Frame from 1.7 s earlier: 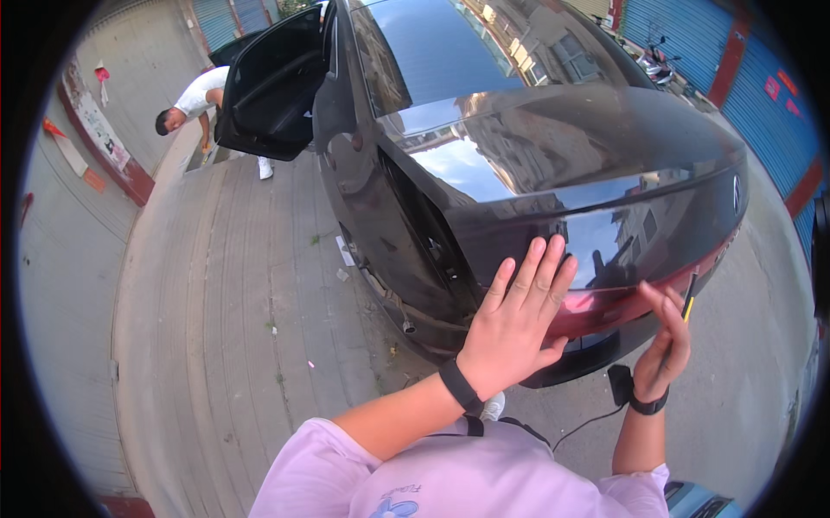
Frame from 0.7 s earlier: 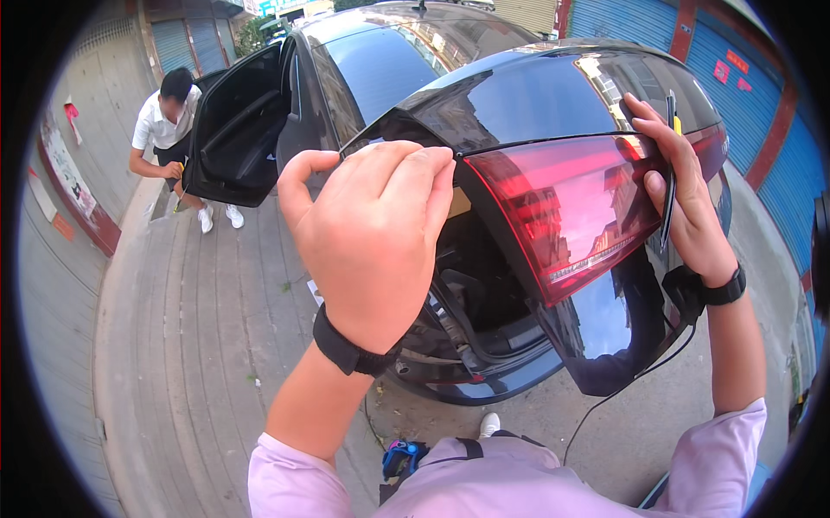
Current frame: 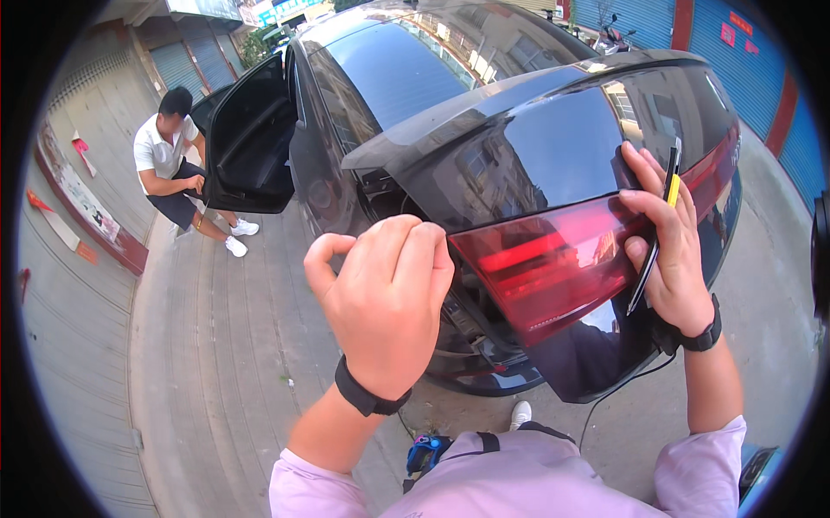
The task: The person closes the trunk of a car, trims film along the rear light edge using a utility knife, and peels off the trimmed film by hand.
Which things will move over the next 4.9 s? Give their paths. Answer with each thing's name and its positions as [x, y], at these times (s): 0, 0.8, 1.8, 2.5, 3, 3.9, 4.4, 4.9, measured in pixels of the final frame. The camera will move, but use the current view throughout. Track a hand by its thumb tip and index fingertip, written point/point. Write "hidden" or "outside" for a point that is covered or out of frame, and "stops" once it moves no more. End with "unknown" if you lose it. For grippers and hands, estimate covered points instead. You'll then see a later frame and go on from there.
black car trunk lid: [571, 142] [573, 203] hidden [571, 187] [579, 170] [567, 169] stops
yellow and black utility knife: [663, 214] [645, 278] hidden [651, 275] [652, 276] [654, 273] stops
left hand: [431, 244]/[435, 245] [462, 303]/[466, 294] [457, 296]/[464, 285] [458, 296]/[465, 287] [463, 292]/[477, 277] [432, 291]/[445, 274] [438, 289]/[445, 272] [448, 295]/[446, 284]
right hand: [630, 236]/[632, 197] [606, 296]/[611, 276] unknown

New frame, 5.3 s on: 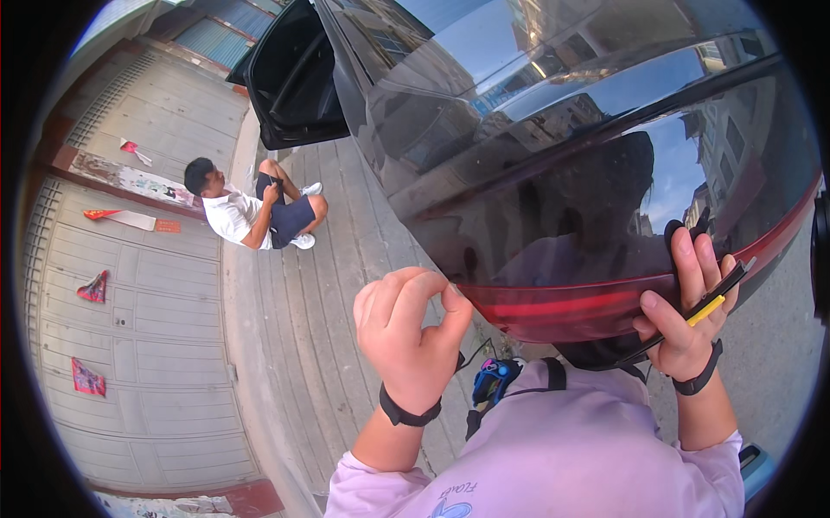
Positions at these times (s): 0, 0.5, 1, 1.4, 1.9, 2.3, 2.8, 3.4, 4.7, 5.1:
black car trunk lid: [603, 136] [606, 127] [608, 120] [605, 113] [587, 126] [577, 122] [560, 133] [635, 163] [602, 167] [577, 161]
yellow and black utility knife: [698, 312] [702, 306] [706, 300] [710, 298] [703, 310] [707, 302] [704, 307] [691, 312] [639, 132] [633, 169]
small scrap of film: hidden hidden hidden hidden hidden [440, 271] [430, 273] hidden hidden [542, 293]
left hand: [440, 296]/[438, 290] [440, 291]/[430, 281] [436, 278]/[435, 272] [424, 274]/[421, 263] [441, 296]/[420, 277] [429, 278]/[419, 271] [423, 288]/[409, 271] [516, 304]/[527, 289] [537, 284]/[543, 288] [536, 291]/[534, 294]
right hand: [645, 320]/[648, 292] [650, 311]/[652, 284] [654, 307]/[656, 281] [656, 304]/[659, 277] [648, 318]/[651, 286] [648, 310]/[652, 284] [647, 316]/[649, 286] [660, 307]/[658, 293] [644, 161]/[616, 131] [650, 185]/[639, 136]

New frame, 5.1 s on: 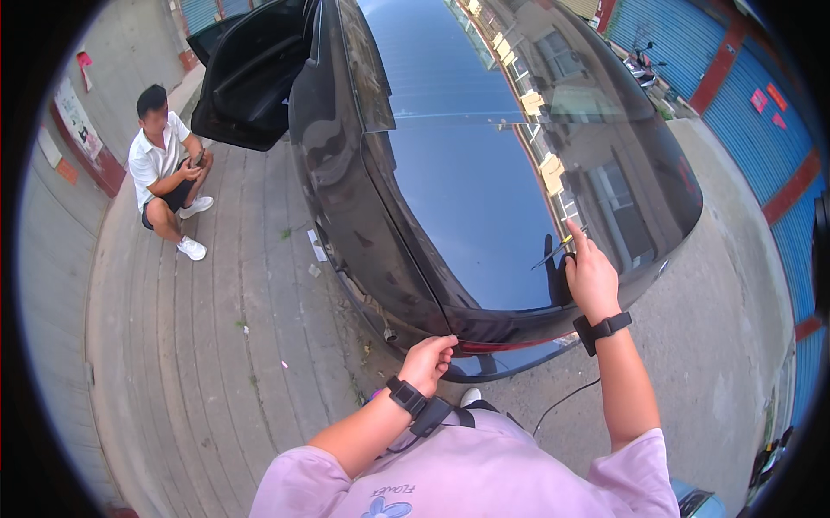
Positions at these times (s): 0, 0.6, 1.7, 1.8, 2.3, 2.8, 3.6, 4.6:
yellow and black utility knife: [560, 246] [568, 236] [568, 236] [568, 236] [568, 236] [568, 236] [548, 317] [622, 336]
small scrap of film: [458, 342] [459, 334] [460, 327] [459, 327] [430, 335] hidden hidden hidden
left hand: [453, 339]/[450, 342] [450, 339]/[447, 344] [447, 325]/[458, 339] [450, 324]/[462, 335] [427, 329]/[436, 343] [378, 315]/[382, 335] [396, 340]/[401, 346] [447, 338]/[454, 337]
right hand: [574, 260]/[576, 221] [478, 333]/[467, 340] [450, 335]/[448, 344] [449, 338]/[447, 345] [422, 347]/[425, 347] [542, 311]/[542, 293] [556, 325]/[548, 321] [632, 324]/[629, 320]

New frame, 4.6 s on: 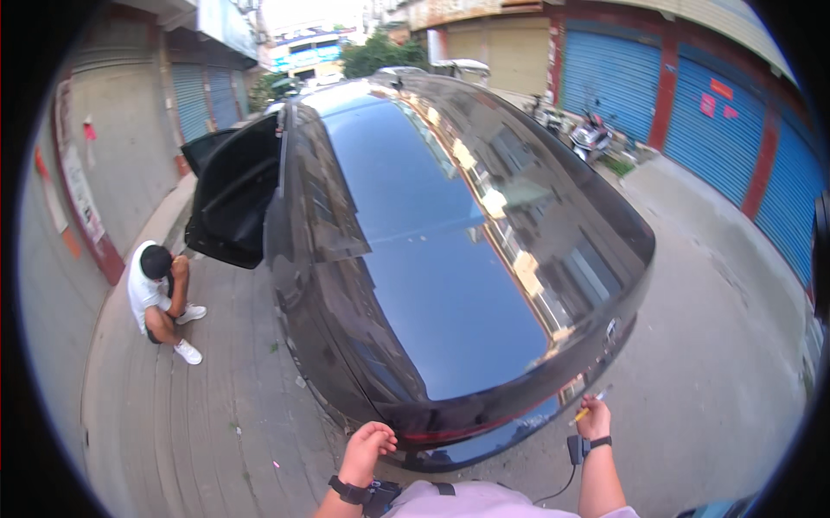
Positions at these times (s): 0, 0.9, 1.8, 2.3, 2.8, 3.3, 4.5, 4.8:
black car trunk lid: [519, 324] [519, 324] [492, 308] [435, 302] [408, 329] [408, 345] [436, 329] [445, 326]
yellow and black utility knife: [587, 408] hidden [609, 363] [530, 386] [537, 376] [536, 417] stops
left hand: [385, 435]/[392, 435] [448, 415]/[440, 388] [455, 387]/[453, 363] [436, 362]/[438, 330] [342, 383]/[337, 376] [375, 415]/[378, 413] [386, 417]/[402, 399] [387, 419]/[401, 401]
right hand: [592, 395]/[591, 392] [597, 350]/[583, 356] [614, 372]/[610, 356] [488, 409]/[498, 380] [489, 409]/[501, 378] [499, 434]/[508, 414] [501, 434]/[506, 418] [500, 434]/[503, 419]

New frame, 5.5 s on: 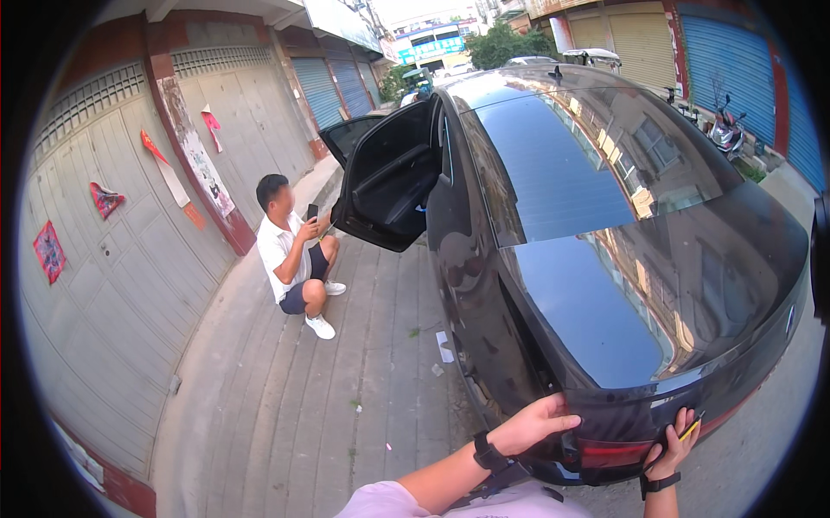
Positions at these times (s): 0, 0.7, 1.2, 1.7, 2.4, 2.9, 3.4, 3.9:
black car trunk lid: [661, 317] [661, 317] [658, 315] [662, 315] [668, 314] [668, 324] [682, 317] [673, 319]
yellow and black utility knife: [689, 429] [690, 428] [690, 426] [692, 426] [693, 427] [684, 434] [680, 430] [719, 400]
left hand: [579, 420]/[591, 403] [579, 418]/[591, 400] [583, 416]/[594, 400] [584, 419]/[598, 407] [576, 417]/[577, 416] [564, 416]/[567, 417] [562, 416]/[566, 408] [577, 424]/[571, 417]
right hand: [660, 444]/[670, 427] [662, 443]/[671, 425] [663, 442]/[671, 425] [664, 441]/[673, 424] [665, 442]/[673, 426] [656, 445]/[667, 426] [652, 446]/[661, 427] [680, 414]/[697, 396]

